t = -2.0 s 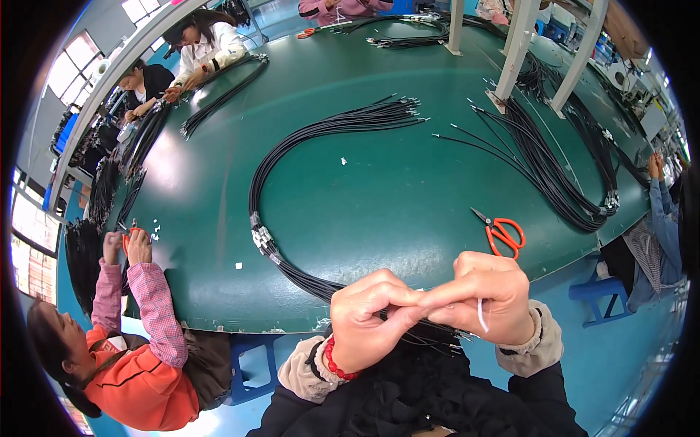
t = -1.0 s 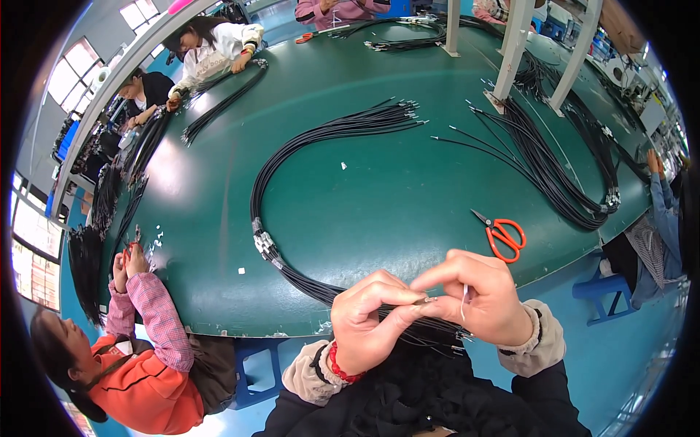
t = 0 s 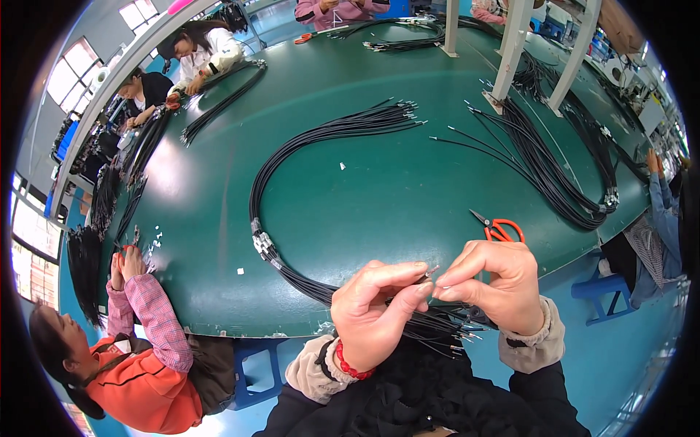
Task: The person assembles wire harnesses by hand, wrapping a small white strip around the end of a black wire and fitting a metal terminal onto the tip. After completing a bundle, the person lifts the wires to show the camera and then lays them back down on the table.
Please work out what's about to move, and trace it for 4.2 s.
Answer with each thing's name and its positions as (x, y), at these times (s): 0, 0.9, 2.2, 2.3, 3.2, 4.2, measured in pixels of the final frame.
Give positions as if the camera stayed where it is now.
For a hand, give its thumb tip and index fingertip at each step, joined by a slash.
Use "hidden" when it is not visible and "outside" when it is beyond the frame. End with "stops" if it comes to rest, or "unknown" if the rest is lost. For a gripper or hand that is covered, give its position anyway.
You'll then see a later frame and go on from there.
black wire with metal tip: (424, 277) (439, 283) (441, 290) (441, 289) (430, 290) (432, 286)
left hand: (422, 287)/(417, 267) (433, 290)/(425, 278) (432, 290)/(429, 282) (433, 291)/(428, 284) stops

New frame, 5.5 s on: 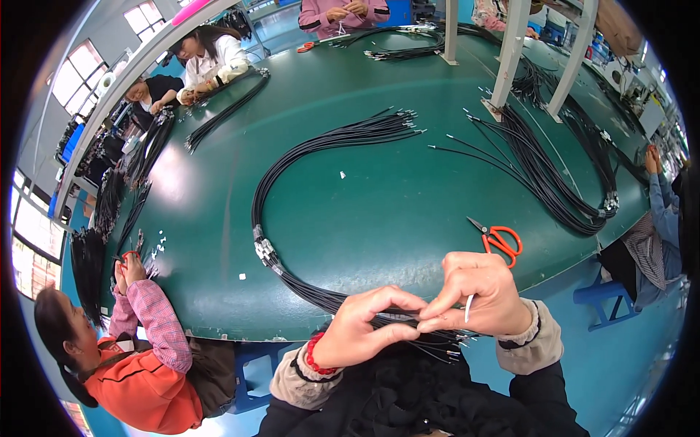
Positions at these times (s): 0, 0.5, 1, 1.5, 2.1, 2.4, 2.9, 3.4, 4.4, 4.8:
bundle of black wires: (264, 249) (369, 257) (461, 279) outside hidden hidden hidden hidden (267, 210) (308, 153)
small white strip: (468, 308) (539, 281) (643, 285) hidden hidden hidden hidden hidden (350, 205) (485, 214)
left hand: (414, 334)/(418, 309) (453, 328)/(468, 290) (526, 327)/(534, 307) unknown
right hand: (423, 334)/(426, 314) (527, 292)/(527, 270) (657, 260)/(654, 250) unknown

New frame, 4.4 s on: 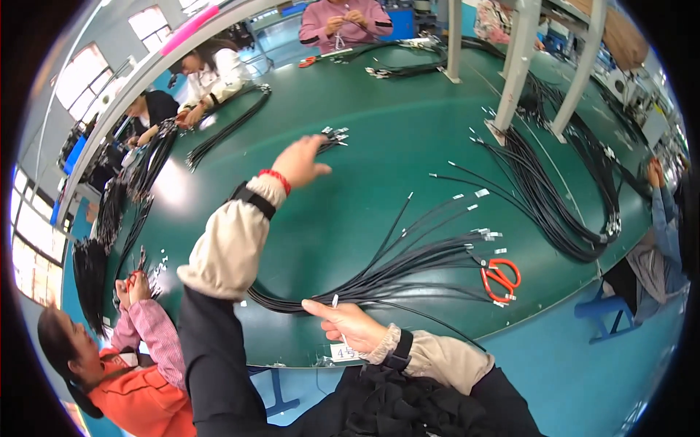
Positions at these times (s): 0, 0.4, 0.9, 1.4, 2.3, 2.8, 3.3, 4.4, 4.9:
bundle of black wires: (260, 295) (303, 247) (393, 334) (255, 250) stops
orange-handled scissors: (497, 277) (497, 277) (567, 317) (532, 267) stops
small white strip: (336, 304) (466, 320) (576, 333) (546, 367) (486, 415) (479, 401) (475, 393) (475, 385) (474, 374)
black wire with metal tip: hidden hidden hidden hidden (422, 396) (413, 385) (411, 379) (417, 374) (427, 369)
left hand: (327, 170)/(326, 143) (393, 307)/(397, 272) (478, 336)/(488, 313) (535, 354)/(549, 340) (461, 408)/(462, 404) (454, 391)/(451, 391) (450, 385)/(448, 385) (458, 383)/(457, 381) (466, 381)/(466, 374)
right hand: (312, 301)/(311, 308) (446, 334)/(427, 316) (570, 328)/(574, 316) (586, 318)/(590, 309) (464, 411)/(470, 406) (460, 396)/(463, 391) (458, 390)/(459, 385) (456, 390)/(461, 376) (458, 385)/(475, 356)

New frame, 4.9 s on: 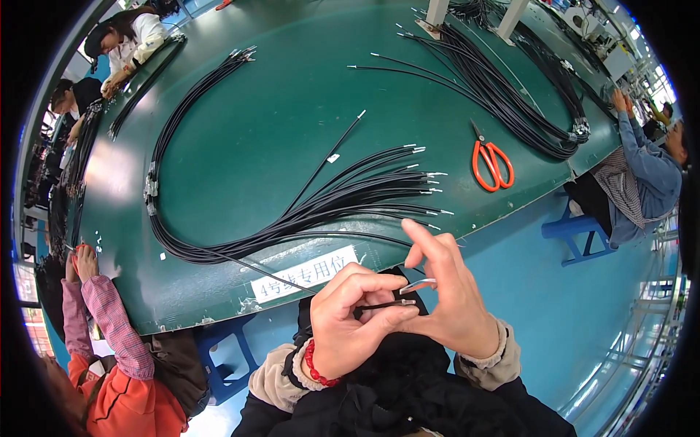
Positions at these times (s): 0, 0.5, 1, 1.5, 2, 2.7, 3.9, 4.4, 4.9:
small white strip: (418, 284) (414, 299) (434, 310) hidden hidden hidden hidden hidden hidden
black wire with metal tip: (278, 277) (284, 280) (281, 281) (280, 285) (281, 287) (280, 282) (305, 284) (312, 286) (309, 292)
left hand: (402, 308)/(395, 287) (408, 305)/(405, 291) (405, 299)/(411, 285) (408, 300)/(406, 288) (414, 301)/(417, 294) (411, 297)/(414, 290) (439, 308)/(440, 300) (452, 316)/(454, 307) (444, 315)/(446, 304)
right hand: (382, 322)/(405, 224) (415, 314)/(417, 289) (419, 327)/(441, 306) (414, 317)/(437, 298) (418, 304)/(440, 295) (416, 305)/(437, 289) (445, 314)/(457, 297) (452, 331)/(463, 311) (455, 317)/(469, 308)

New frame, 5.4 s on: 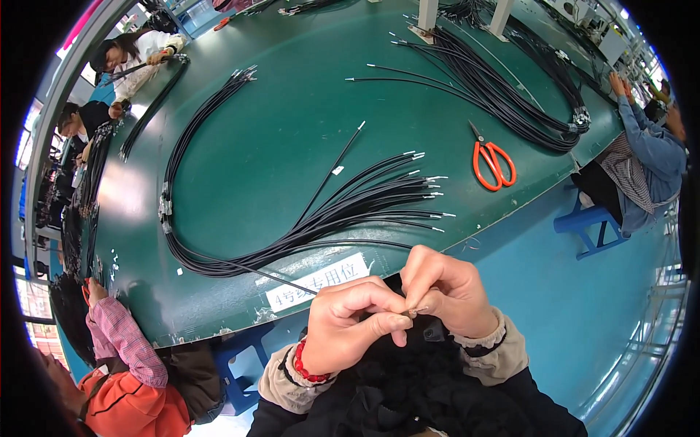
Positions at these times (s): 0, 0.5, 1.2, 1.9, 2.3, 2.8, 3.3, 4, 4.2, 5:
small white strip: hidden (457, 320) (526, 323) (482, 296) (479, 292) (477, 293) (493, 290) (499, 305) (501, 310) (483, 290)
black wire with metal tip: (290, 283) (302, 266) (367, 273) hidden hidden hidden hidden hidden hidden hidden
black wire with metal tip: (383, 243) (383, 243) (368, 249) (312, 277) (312, 278) (313, 280) (314, 281) (314, 285) stops
left hand: (405, 320)/(405, 313) (410, 293)/(412, 282) (463, 268)/(473, 255) (447, 294)/(444, 281) (440, 294)/(436, 283) (444, 295)/(443, 285) (451, 292)/(453, 282) (453, 302)/(455, 293) (455, 306)/(456, 295) (452, 302)/(451, 285)
right hand: (409, 315)/(412, 304) (425, 334)/(426, 316) (507, 350)/(499, 328) (443, 303)/(453, 285) (436, 299)/(445, 284) (442, 308)/(447, 278) (488, 294)/(486, 280) (459, 328)/(481, 306) (457, 341)/(475, 288) (492, 292)/(470, 280)

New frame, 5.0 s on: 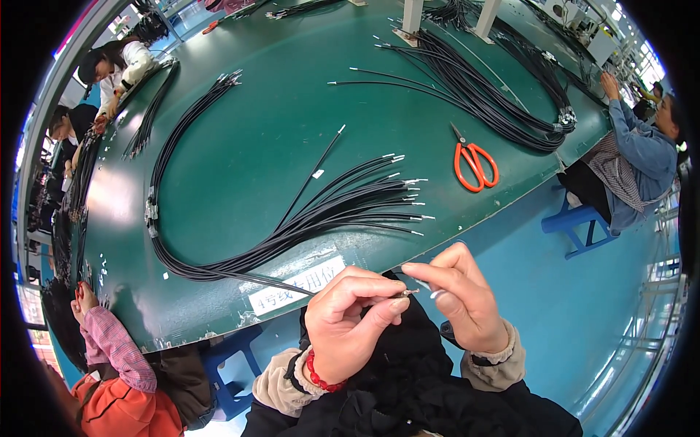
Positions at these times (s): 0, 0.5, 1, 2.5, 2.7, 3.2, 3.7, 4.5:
left hand: (399, 303)/(396, 285) (394, 297)/(392, 286) (385, 296)/(387, 284) (402, 308)/(400, 301) (401, 307)/(403, 298) (397, 299)/(399, 288) (396, 294)/(393, 286) (403, 300)/(396, 289)
right hand: (439, 293)/(418, 280) (424, 288)/(427, 274) (402, 313)/(427, 296) (399, 310)/(417, 294) (397, 311)/(415, 296) (404, 304)/(421, 292) (403, 300)/(413, 288) (406, 307)/(424, 296)

